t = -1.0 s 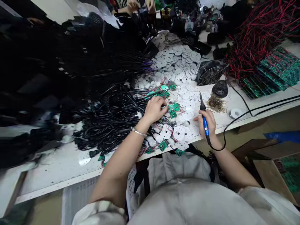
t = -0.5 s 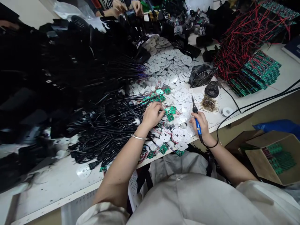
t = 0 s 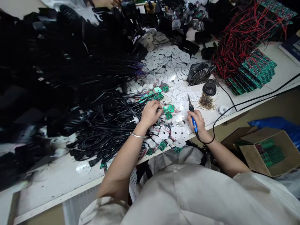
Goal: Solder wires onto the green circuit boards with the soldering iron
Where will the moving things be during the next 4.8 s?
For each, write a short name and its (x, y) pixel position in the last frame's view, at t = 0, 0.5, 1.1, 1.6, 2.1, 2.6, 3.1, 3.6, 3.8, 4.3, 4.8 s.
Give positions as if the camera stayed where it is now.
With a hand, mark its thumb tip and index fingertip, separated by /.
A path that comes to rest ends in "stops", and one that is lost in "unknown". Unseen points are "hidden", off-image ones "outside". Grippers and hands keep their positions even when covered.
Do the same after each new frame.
blue-handled soldering iron: (193, 119) (192, 118) (192, 119) (194, 110) (189, 107) (190, 108) (192, 111) (191, 109) (192, 111) (192, 110) (194, 114)
left hand: (162, 110)/(162, 110) (163, 109)/(162, 109) (163, 110)/(164, 110) (164, 111)/(165, 112) (165, 116)/(166, 118) (159, 107)/(161, 107) (164, 103)/(160, 106) (168, 105)/(168, 107) (169, 103)/(170, 104) (181, 119)/(182, 118) (182, 123)/(183, 119)
right hand: (189, 117)/(187, 114) (189, 118)/(186, 113) (188, 118)/(186, 115) (189, 110)/(186, 106) (186, 108)/(182, 103) (187, 111)/(182, 105) (189, 113)/(185, 107) (188, 112)/(184, 104) (191, 112)/(185, 105) (190, 113)/(185, 106) (192, 115)/(186, 110)

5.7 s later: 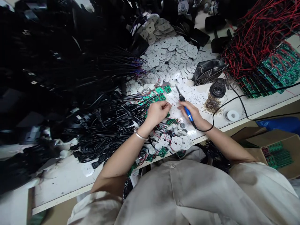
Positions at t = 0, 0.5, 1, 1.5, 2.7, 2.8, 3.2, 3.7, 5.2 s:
blue-handled soldering iron: (186, 109) (183, 112) (197, 118) (195, 119) (195, 120) (195, 120) (219, 121) (223, 120) (201, 118)
right hand: (181, 108)/(177, 102) (179, 112)/(175, 106) (194, 114)/(190, 115) (192, 115)/(188, 116) (190, 114)/(187, 116) (190, 114)/(187, 116) (218, 114)/(213, 113) (222, 112)/(217, 111) (197, 112)/(194, 113)

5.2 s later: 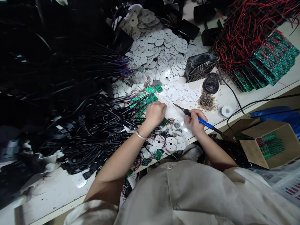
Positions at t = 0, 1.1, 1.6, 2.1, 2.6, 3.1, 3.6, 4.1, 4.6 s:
blue-handled soldering iron: (196, 117) (185, 118) (189, 120) (189, 121) (182, 117) (182, 120) (182, 120) (182, 120) (178, 119)
small round white plastic part: hidden hidden hidden hidden hidden hidden (32, 150) outside outside
left hand: (165, 107)/(166, 109) (164, 108)/(164, 110) (165, 109)/(165, 111) (165, 109)/(165, 111) (165, 108)/(165, 111) (160, 111)/(161, 110) (33, 151)/(37, 150) (49, 149)/(56, 147) outside
right hand: (192, 112)/(189, 112) (180, 118)/(179, 113) (184, 116)/(182, 116) (184, 117)/(182, 117) (178, 118)/(177, 112) (177, 121)/(176, 114) (177, 121)/(176, 115) (176, 121)/(175, 115) (174, 119)/(171, 115)

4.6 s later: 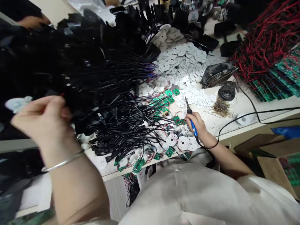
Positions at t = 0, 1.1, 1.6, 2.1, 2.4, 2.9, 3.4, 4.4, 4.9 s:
blue-handled soldering iron: (191, 121) (200, 121) (205, 122) (206, 120) (205, 120) (206, 120) (197, 117) (194, 119) (194, 119)
small round white plastic part: (18, 104) (170, 100) (170, 100) (170, 100) (170, 100) (170, 100) hidden hidden hidden
left hand: (70, 93)/(72, 98) (179, 112)/(180, 115) (179, 113)/(180, 116) (179, 113)/(180, 116) (179, 113)/(180, 116) (180, 111)/(179, 114) (179, 94)/(181, 96) (178, 98)/(177, 101) (183, 105)/(182, 107)
right hand: (187, 120)/(185, 116) (196, 120)/(194, 115) (200, 117)/(197, 119) (201, 115)/(198, 117) (201, 115)/(198, 117) (202, 116)/(201, 113) (193, 116)/(193, 111) (190, 117)/(188, 112) (189, 118)/(188, 112)

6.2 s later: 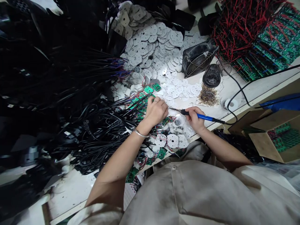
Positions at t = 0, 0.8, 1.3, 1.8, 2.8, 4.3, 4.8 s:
blue-handled soldering iron: (194, 114) (193, 114) (192, 115) (194, 114) (178, 107) (178, 109) (176, 111)
left hand: (167, 107)/(166, 111) (167, 106)/(166, 111) (167, 106)/(166, 111) (167, 107)/(166, 111) (167, 131)/(172, 130) (163, 108)/(164, 110) (162, 107)/(163, 110)
right hand: (189, 109)/(185, 112) (187, 109)/(184, 112) (186, 110)/(183, 112) (189, 109)/(185, 110) (173, 109)/(170, 103) (173, 112)/(170, 105) (171, 112)/(168, 106)

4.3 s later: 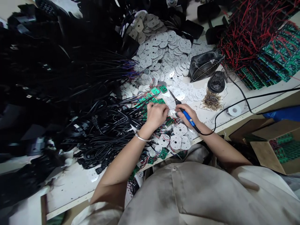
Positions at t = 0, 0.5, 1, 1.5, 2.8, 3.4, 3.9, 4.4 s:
blue-handled soldering iron: (183, 111) (181, 112) (194, 111) stops
right hand: (178, 113)/(175, 107) (176, 113)/(174, 108) (188, 105)/(184, 108) (185, 106)/(181, 109) (187, 107)/(182, 109) (185, 107)/(181, 110) (185, 108)/(181, 110) (187, 106)/(183, 109)

